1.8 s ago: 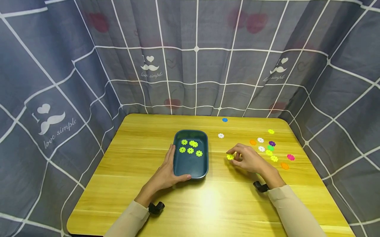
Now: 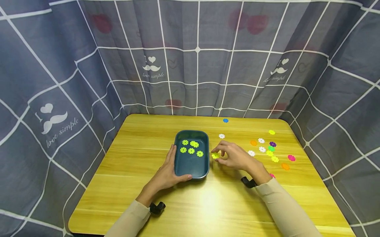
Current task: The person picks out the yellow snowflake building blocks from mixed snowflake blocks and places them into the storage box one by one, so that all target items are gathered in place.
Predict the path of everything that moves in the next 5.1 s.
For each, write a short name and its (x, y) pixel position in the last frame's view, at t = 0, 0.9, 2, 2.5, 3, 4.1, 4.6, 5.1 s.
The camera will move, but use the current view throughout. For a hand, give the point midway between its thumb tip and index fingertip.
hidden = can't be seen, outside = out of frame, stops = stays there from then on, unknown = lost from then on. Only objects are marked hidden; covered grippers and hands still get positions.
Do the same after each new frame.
yellow snowflake block: (215, 155) (206, 156) (200, 165) stops
right hand: (213, 158) (204, 158) (197, 161) (199, 160) (205, 159) (224, 158) (233, 157) (242, 158)

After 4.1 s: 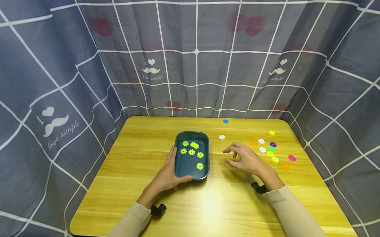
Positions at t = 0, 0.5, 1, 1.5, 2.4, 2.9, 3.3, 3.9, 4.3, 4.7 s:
right hand: (224, 158) (233, 158) (242, 159) (255, 158) (272, 158) (274, 160) stops

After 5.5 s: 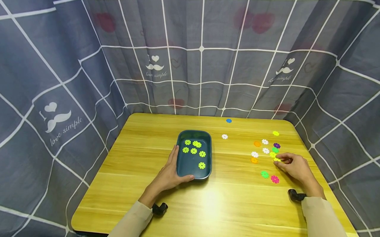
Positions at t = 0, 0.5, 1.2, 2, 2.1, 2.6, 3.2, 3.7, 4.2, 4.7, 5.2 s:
yellow snowflake block: (277, 159) (275, 158) (269, 156) (257, 154) (255, 153) (246, 153) (236, 153) (231, 154) (226, 154) (223, 154) (220, 153)
right hand: (276, 162) (274, 160) (267, 157) (255, 155) (253, 154) (244, 154) (234, 155) (228, 156) (224, 156) (221, 157) (217, 156)

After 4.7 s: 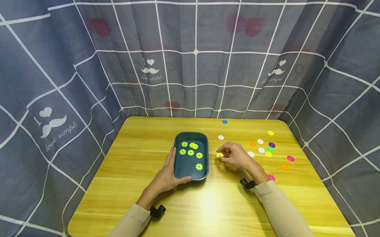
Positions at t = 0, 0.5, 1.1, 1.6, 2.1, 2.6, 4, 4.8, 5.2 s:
yellow snowflake block: (220, 155) (216, 154) (212, 153) (207, 153) (202, 154) (198, 155) (191, 164) stops
right hand: (217, 158) (214, 157) (209, 156) (204, 156) (199, 156) (194, 158) (187, 159) (193, 158) (199, 156)

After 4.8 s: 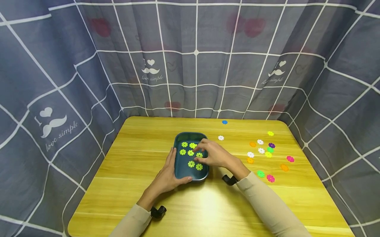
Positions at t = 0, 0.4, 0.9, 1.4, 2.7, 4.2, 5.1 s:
right hand: (193, 158) (199, 156) (214, 153) (230, 150) (263, 152) (270, 158) (269, 159)

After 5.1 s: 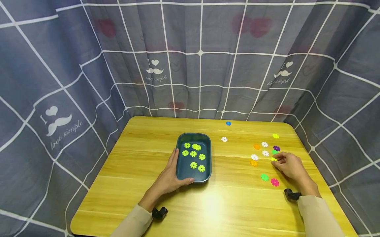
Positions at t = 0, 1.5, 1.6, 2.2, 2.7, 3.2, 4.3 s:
yellow snowflake block: (274, 159) (263, 152) (262, 152) (256, 151) (249, 150) (243, 151) (230, 152)
right hand: (274, 162) (262, 155) (261, 155) (253, 152) (247, 152) (242, 153) (229, 155)

